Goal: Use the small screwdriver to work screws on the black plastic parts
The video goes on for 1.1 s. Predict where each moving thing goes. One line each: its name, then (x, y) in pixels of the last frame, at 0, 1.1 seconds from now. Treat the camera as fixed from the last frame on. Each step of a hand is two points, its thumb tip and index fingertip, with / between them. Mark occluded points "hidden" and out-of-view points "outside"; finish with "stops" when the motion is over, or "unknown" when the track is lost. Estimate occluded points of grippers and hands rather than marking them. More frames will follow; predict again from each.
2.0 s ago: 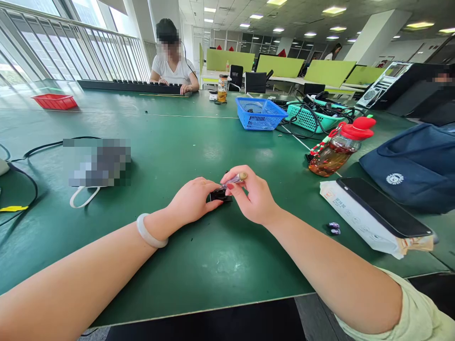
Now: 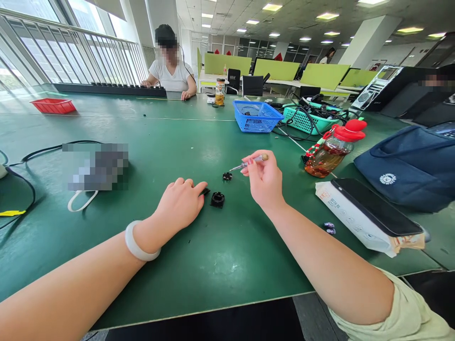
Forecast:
left hand: (202, 194)/(204, 187) (227, 211)/(229, 199)

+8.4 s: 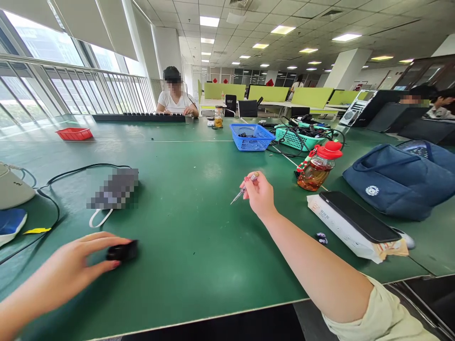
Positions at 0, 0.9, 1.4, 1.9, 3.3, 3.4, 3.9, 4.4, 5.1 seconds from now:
small screwdriver with clear handle: (243, 189) (237, 196) (229, 207) (230, 213) (233, 213) (234, 212) (234, 203) (234, 202) (234, 207)
right hand: (244, 176)/(247, 182) (235, 190)/(238, 188) (222, 203)/(223, 210) (219, 209)/(224, 219) (218, 208)/(223, 219) (219, 206)/(224, 217) (220, 199)/(226, 205) (215, 202)/(228, 208) (226, 196)/(230, 215)

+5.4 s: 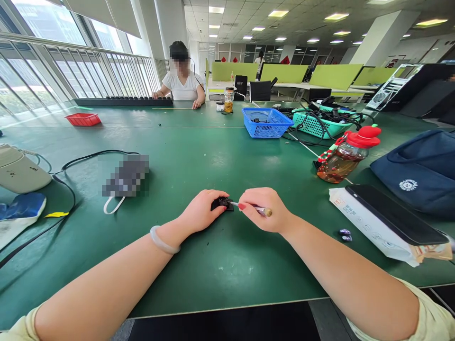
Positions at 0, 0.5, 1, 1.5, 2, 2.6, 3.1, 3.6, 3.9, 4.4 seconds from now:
small screwdriver with clear handle: (251, 207) (250, 206) (253, 203) (252, 206) (242, 218) (254, 199) (254, 193) (255, 192) (259, 197) (255, 200)
right hand: (239, 203)/(246, 215) (239, 199)/(248, 214) (244, 196)/(250, 213) (241, 200)/(246, 214) (226, 220)/(241, 224) (246, 185)/(251, 207) (250, 174)/(249, 198) (253, 172)/(251, 197) (256, 181)/(252, 203) (250, 186)/(250, 207)

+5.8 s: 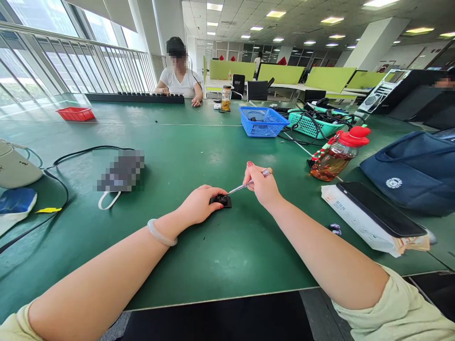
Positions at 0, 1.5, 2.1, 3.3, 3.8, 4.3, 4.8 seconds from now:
small screwdriver with clear handle: (250, 182) (244, 201) (247, 188) (225, 237) (234, 228) (236, 222) (241, 211)
right hand: (246, 160)/(248, 185) (234, 190)/(243, 208) (243, 168)/(242, 192) (209, 240)/(226, 239) (218, 227)/(235, 231) (220, 219)/(237, 226) (228, 205)/(244, 218)

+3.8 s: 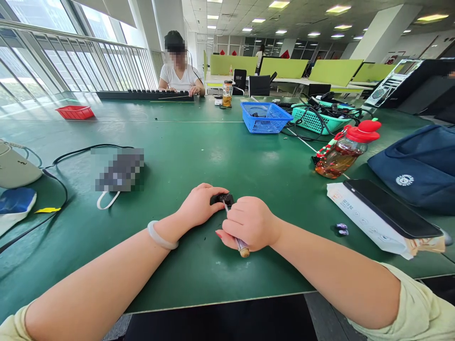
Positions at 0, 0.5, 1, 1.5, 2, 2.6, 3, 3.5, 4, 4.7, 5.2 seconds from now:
small screwdriver with clear handle: (235, 229) (237, 223) (243, 212) (249, 198) (251, 208) (254, 202) (247, 215) (252, 181) (234, 175) (241, 187) (242, 189)
left hand: (222, 203)/(228, 193) (223, 203)/(228, 193) (223, 203)/(229, 193) (225, 205)/(229, 194) (228, 208)/(232, 197) (227, 208)/(232, 197) (226, 207)/(232, 197) (220, 202)/(227, 192) (227, 209)/(215, 174) (221, 212)/(208, 186) (221, 214)/(210, 187)
right hand: (219, 228)/(236, 233) (221, 220)/(238, 227) (230, 205)/(246, 219) (237, 184)/(249, 205) (240, 198)/(249, 216) (246, 191)/(251, 210) (233, 211)/(245, 219) (243, 177)/(243, 188) (229, 186)/(226, 184) (233, 196)/(232, 197) (237, 199)/(234, 200)

